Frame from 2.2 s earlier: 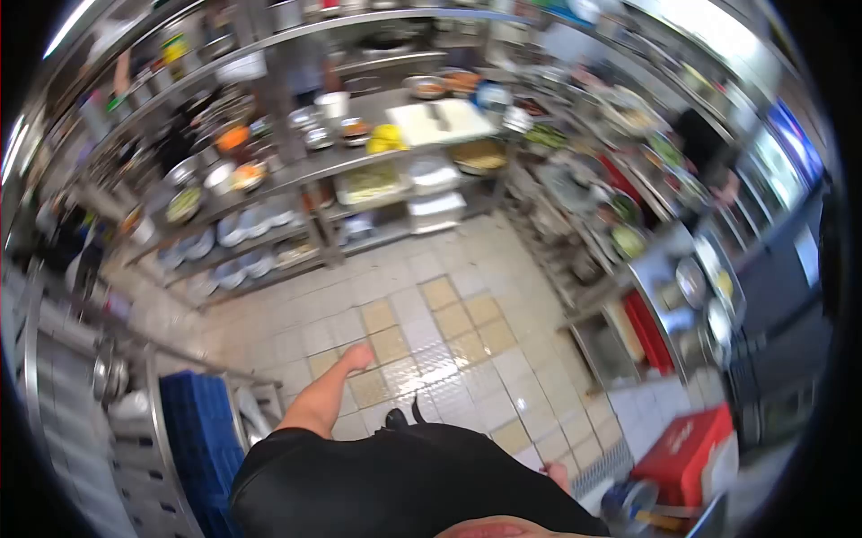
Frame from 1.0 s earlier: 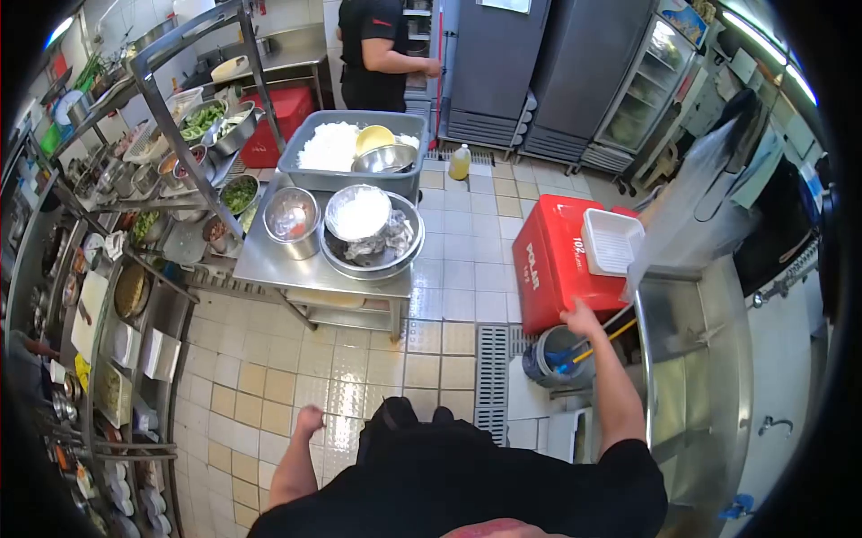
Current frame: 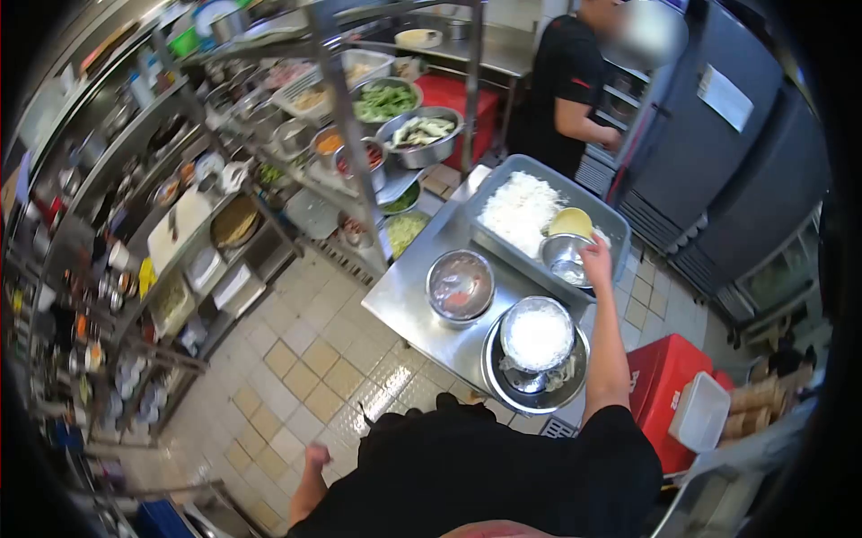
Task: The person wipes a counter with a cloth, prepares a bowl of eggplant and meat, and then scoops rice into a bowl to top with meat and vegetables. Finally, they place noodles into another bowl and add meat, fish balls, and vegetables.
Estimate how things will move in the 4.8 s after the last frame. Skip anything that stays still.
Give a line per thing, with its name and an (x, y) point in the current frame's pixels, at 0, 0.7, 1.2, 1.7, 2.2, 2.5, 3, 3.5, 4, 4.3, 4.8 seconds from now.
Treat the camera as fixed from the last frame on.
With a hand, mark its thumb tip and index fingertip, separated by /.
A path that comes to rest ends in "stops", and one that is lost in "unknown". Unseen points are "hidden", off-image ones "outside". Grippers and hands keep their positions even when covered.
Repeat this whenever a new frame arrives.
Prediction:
left hand: (330, 457)/(323, 454) (295, 393)/(296, 390) (266, 437)/(266, 439) (222, 420)/(223, 414) (295, 422)/(294, 424) (289, 427)/(283, 422) (250, 344)/(248, 341) (264, 361)/(264, 357) (263, 359)/(266, 351) (268, 360)/(267, 357) (271, 391)/(269, 389)
right hand: (581, 251)/(595, 233) (523, 260)/(540, 258) (496, 230)/(502, 226) (445, 154)/(450, 149) (550, 154)/(517, 133) (575, 179)/(562, 164) (602, 179)/(589, 163) (608, 220)/(599, 203) (585, 216)/(574, 201) (569, 212)/(559, 199) (554, 209)/(542, 196)

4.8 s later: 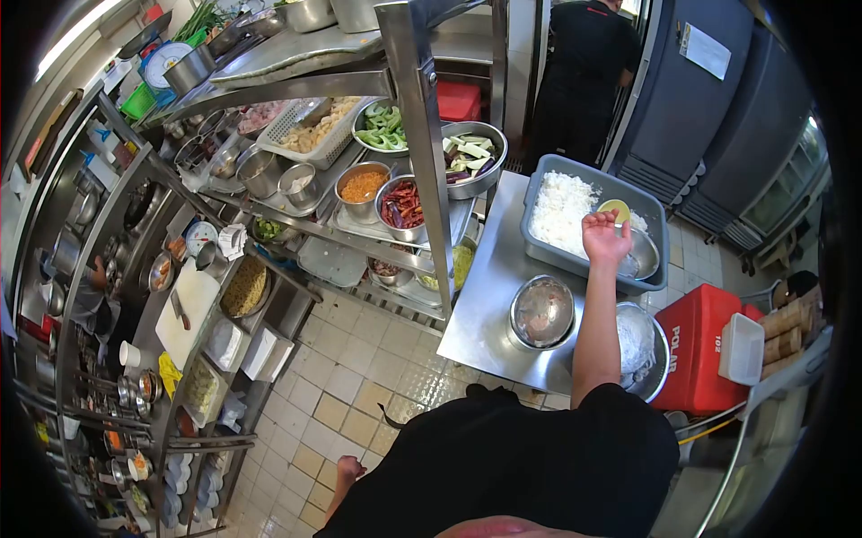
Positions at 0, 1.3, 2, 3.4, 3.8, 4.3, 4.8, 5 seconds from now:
handful of pale green vegetable pieces: hidden hidden hidden hidden (600, 201) (253, 393) (179, 451) (162, 460)
left hand: (358, 464)/(355, 462) (368, 461)/(359, 456) (441, 407)/(453, 418) (349, 452)/(353, 453) (363, 505)/(368, 506) outside outside outside
right hand: (627, 220)/(617, 210) (642, 239)/(632, 233) (628, 223)/(614, 213) (614, 181)/(592, 164) (602, 192)/(603, 189) (240, 373)/(239, 388) (171, 449)/(174, 452) (142, 464)/(144, 464)

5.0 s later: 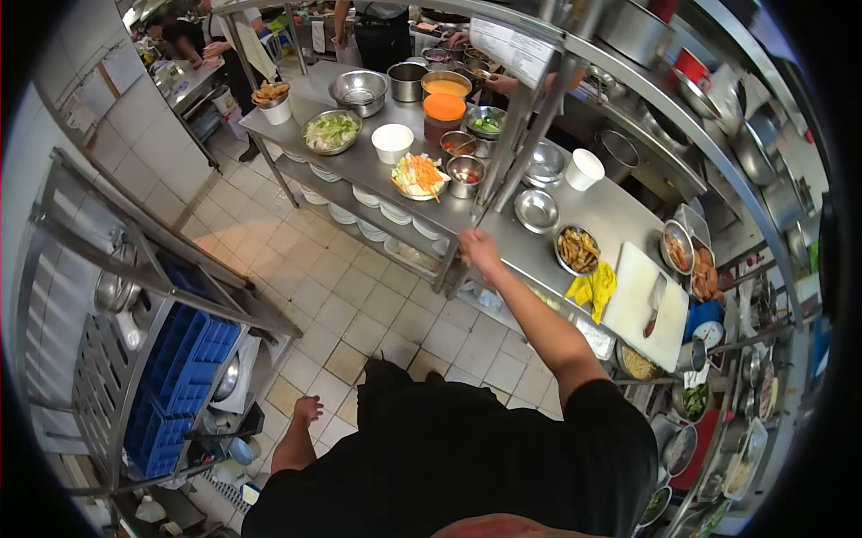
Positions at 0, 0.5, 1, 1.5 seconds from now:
handful of pale green vegetable pieces: (487, 301) (396, 158) (395, 157) (378, 141)
left hand: (321, 401)/(324, 400) (316, 253)/(318, 259) (309, 287)/(311, 290) (299, 247)/(301, 245)
right hand: (460, 236)/(461, 241) (403, 157)/(404, 147) (393, 164)/(400, 150) (388, 138)/(394, 118)

